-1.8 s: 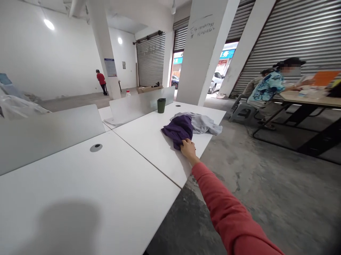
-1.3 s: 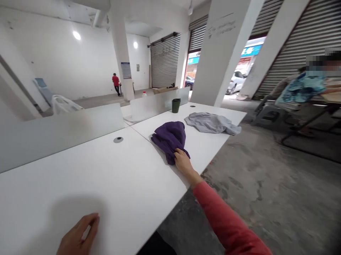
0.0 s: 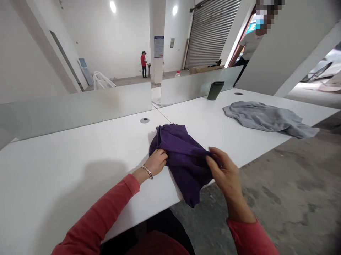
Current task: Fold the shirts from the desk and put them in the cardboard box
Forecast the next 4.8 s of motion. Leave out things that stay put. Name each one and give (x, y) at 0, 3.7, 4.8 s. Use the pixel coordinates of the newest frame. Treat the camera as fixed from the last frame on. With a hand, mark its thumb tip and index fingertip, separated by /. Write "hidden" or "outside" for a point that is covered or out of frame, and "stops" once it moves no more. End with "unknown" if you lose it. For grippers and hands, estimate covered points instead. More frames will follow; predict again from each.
purple button-up shirt: (183, 157) (132, 209) hidden
left hand: (166, 161)/(168, 162) outside unknown
right hand: (208, 158)/(209, 149) (123, 176)/(119, 175) unknown

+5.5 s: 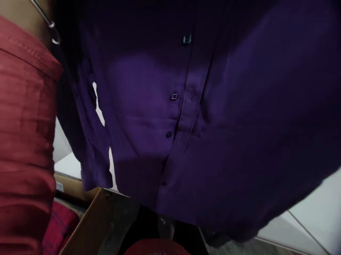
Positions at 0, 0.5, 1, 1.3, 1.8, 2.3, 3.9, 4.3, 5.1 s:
purple button-up shirt: hidden (207, 137) (198, 149) (196, 144) (196, 143) (199, 154) (205, 159) (205, 159) (193, 160)

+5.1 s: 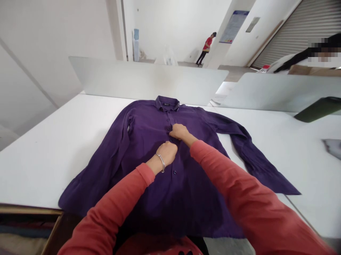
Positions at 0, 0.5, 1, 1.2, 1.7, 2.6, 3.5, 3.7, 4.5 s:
left hand: (170, 151)/(171, 151) (170, 149)/(174, 147) (172, 151)/(173, 146) (170, 152)/(173, 147) (173, 161)/(175, 161) (178, 155)/(175, 147) (164, 156)/(161, 148) (128, 160)/(125, 149) (50, 161)/(56, 158)
right hand: (171, 134)/(173, 133) (175, 128)/(174, 130) (171, 133)/(168, 134) (171, 133)/(168, 134) (175, 138)/(171, 135) (170, 122)/(170, 123) (174, 123)/(173, 119) (186, 138)/(183, 131) (218, 184)/(210, 170)

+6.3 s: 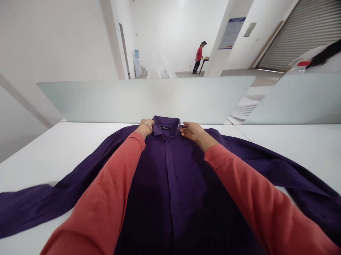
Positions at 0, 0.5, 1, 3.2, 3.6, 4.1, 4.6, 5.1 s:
right hand: (183, 124)/(182, 125) (179, 122)/(180, 122) (177, 121)/(177, 122) (185, 121)/(187, 115) (176, 124)/(181, 116) (174, 128)/(177, 124) (176, 129)/(180, 126) (174, 130)/(179, 126)

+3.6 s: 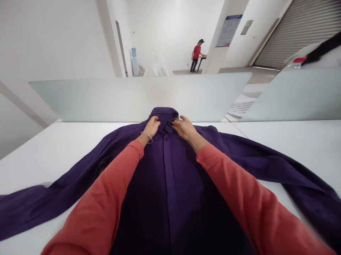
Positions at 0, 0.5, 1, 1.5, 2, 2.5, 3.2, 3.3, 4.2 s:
purple button-up shirt: (169, 184) (169, 185) (169, 184) (169, 185) (170, 184) (170, 184) (171, 184) (171, 185) (181, 225)
left hand: (158, 123)/(160, 119) (161, 130)/(172, 122) (161, 121)/(165, 120) (163, 130)/(166, 118) (166, 133)/(166, 119) (162, 131)/(163, 117) (162, 131)/(164, 131) (162, 131)/(163, 130) (195, 169)/(196, 158)
right hand: (174, 123)/(179, 115) (171, 126)/(174, 122) (173, 128)/(178, 124) (171, 128)/(177, 125) (172, 124)/(174, 121) (171, 126)/(170, 122) (167, 132)/(166, 121) (167, 132)/(167, 123) outside

